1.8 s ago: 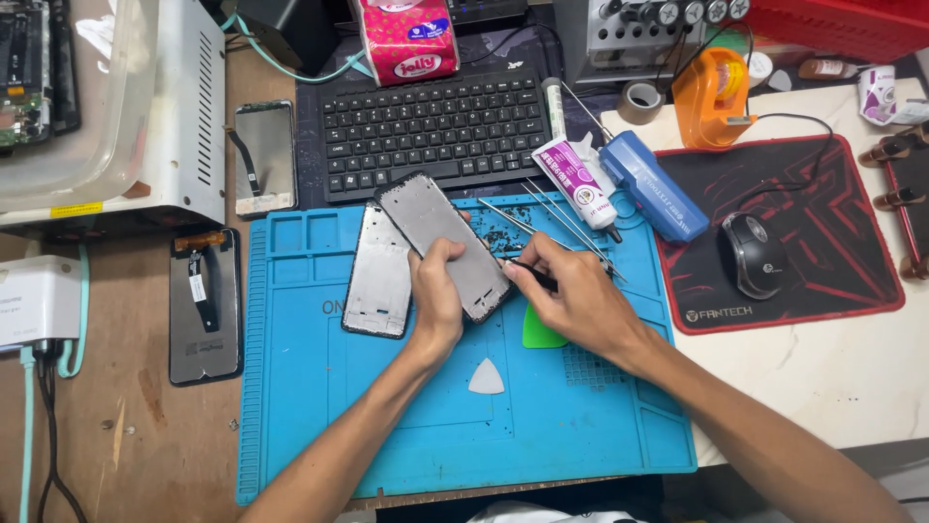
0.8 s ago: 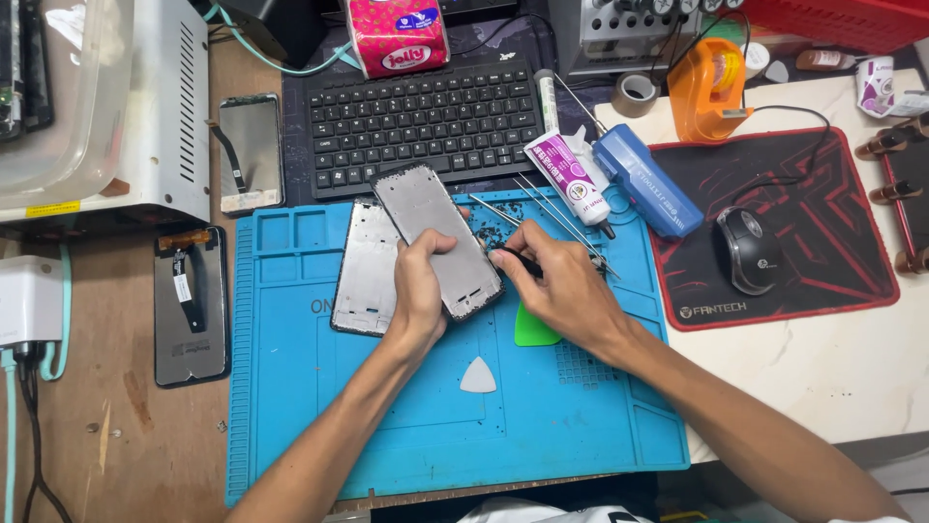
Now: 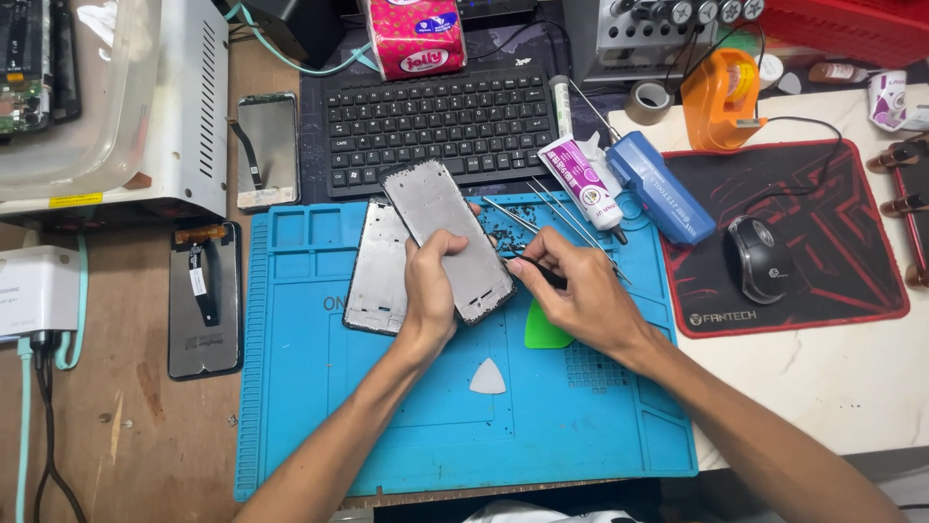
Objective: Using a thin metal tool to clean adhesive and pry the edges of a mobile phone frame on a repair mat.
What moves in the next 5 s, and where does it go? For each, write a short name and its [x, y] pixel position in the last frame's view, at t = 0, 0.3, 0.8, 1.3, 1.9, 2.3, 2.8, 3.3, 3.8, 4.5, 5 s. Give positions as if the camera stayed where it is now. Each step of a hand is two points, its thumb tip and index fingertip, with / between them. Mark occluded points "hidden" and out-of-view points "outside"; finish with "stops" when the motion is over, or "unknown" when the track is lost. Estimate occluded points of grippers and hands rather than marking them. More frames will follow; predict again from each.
gray phone frame with black edges: [449, 241] [456, 245] [448, 242] [450, 246] [463, 255] [463, 257] [463, 259] [454, 260] [449, 241] stops
left hand: [484, 214]/[459, 211] [489, 220]/[466, 219] [482, 223]/[463, 216] [474, 256]/[471, 233] [493, 261]/[494, 234] [500, 266]/[502, 244] [497, 266]/[503, 252] [480, 262]/[479, 244] [489, 226]/[470, 217] stops
right hand: [519, 265]/[526, 271] [518, 260]/[523, 267] [519, 263]/[526, 269] [518, 258]/[524, 265] [502, 245]/[509, 250] [503, 243]/[509, 252] [503, 254]/[510, 260] [515, 258]/[523, 267] [515, 261]/[521, 269] stops

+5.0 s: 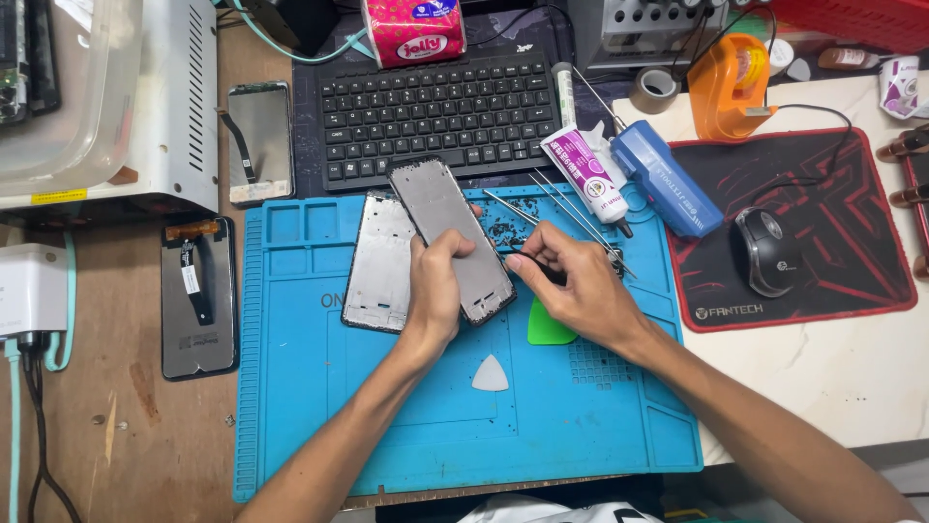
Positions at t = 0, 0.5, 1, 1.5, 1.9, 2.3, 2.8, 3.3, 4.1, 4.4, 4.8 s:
gray phone frame with black edges: [451, 240] [453, 243] [474, 254] [455, 244] stops
left hand: [489, 219]/[469, 212] [481, 227]/[463, 218] [505, 237]/[485, 230] [486, 236]/[474, 217] [485, 245]/[474, 226] [490, 232]/[475, 217] [481, 218]/[462, 212] [487, 220]/[467, 213] [488, 224]/[470, 218] stops

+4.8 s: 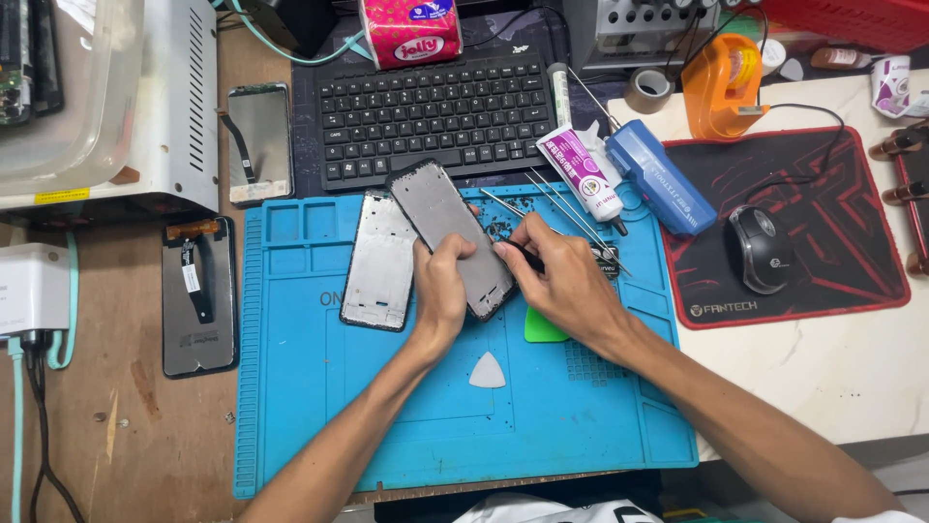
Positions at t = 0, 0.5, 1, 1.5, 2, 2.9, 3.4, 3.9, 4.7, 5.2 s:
thin metal tool with black handle: [525, 256] [523, 253] [529, 259] [528, 259] [525, 254] [525, 255] [524, 252] [530, 255] [537, 258] [547, 244]
left hand: [487, 228]/[472, 220] [486, 232]/[471, 226] [475, 245]/[459, 238] [479, 240]/[462, 231] [482, 242]/[466, 235] [474, 245]/[458, 237] [487, 236]/[468, 228] [483, 248]/[460, 232] [481, 243]/[461, 228] [503, 243]/[487, 225]
right hand: [504, 249]/[514, 256] [503, 246]/[511, 255] [507, 251]/[515, 261] [507, 252]/[515, 261] [504, 246]/[514, 253] [501, 251]/[514, 256] [501, 250]/[514, 253] [506, 251]/[517, 255] [517, 255]/[527, 261] [508, 251]/[513, 236]

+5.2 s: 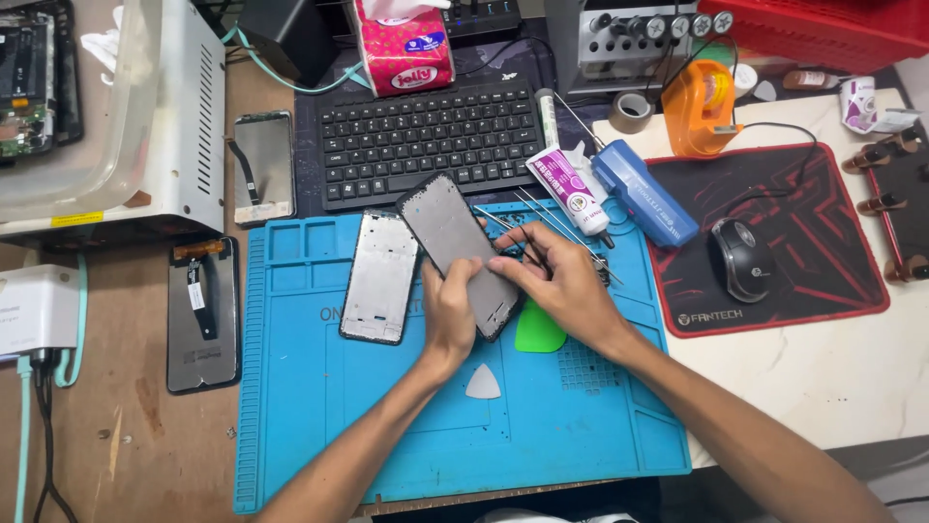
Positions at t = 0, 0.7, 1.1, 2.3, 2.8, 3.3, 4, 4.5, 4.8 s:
gray phone frame with black edges: [459, 256] [483, 262] [475, 265] [461, 255] [462, 248] [516, 258] [488, 258] [421, 238] [423, 245]
thin metal tool with black handle: [534, 257] [522, 257] [513, 256] [538, 256] [538, 254] [546, 259] [544, 248] [524, 255] hidden
left hand: [491, 256]/[478, 240] [504, 241]/[520, 227] [487, 241]/[504, 230] [432, 227]/[497, 215] [429, 229]/[492, 209] [545, 267]/[513, 214] [512, 248]/[494, 220] [438, 220]/[435, 203] [432, 220]/[438, 207]
right hand: [497, 264]/[502, 249] [516, 262]/[516, 260] [513, 264]/[513, 262] [515, 253]/[520, 271] [502, 264]/[498, 247] [506, 269]/[527, 272] [512, 262]/[521, 257] [493, 253]/[492, 229] [484, 248]/[485, 249]

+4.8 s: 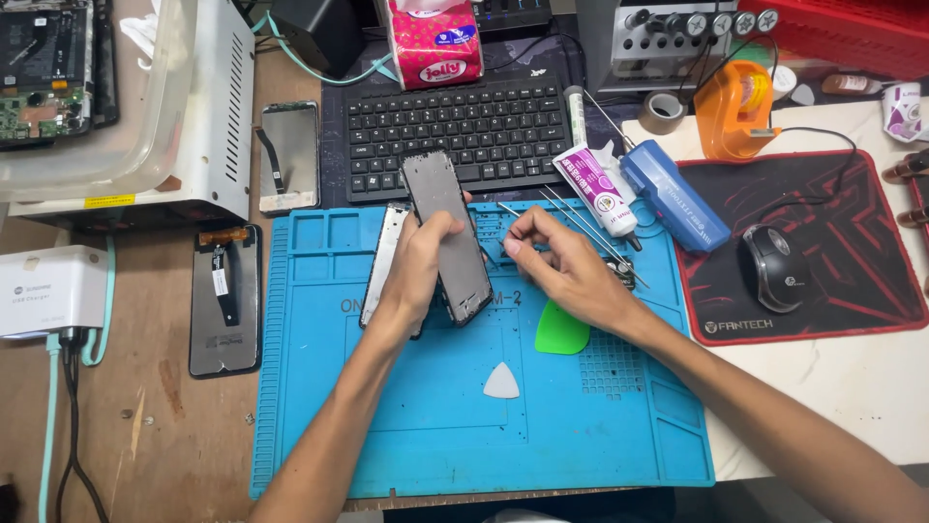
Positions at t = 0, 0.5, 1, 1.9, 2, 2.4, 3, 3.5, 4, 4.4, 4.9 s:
gray phone frame with black edges: [447, 238] [437, 234] [445, 237] [459, 246] [461, 250] [461, 248] [466, 250] [466, 249] [474, 259] stops
left hand: [459, 212]/[463, 200] [425, 189]/[463, 189] [440, 186]/[481, 186] [484, 220]/[463, 209] [483, 222]/[465, 211] [484, 230]/[469, 219] [492, 234]/[478, 221] [489, 241]/[473, 233] [501, 251]/[488, 238] stops
right hand: [508, 243]/[509, 245] [491, 244]/[477, 229] [499, 249]/[484, 233] [503, 246]/[505, 242] [505, 245]/[507, 241] [509, 250]/[511, 245] stops

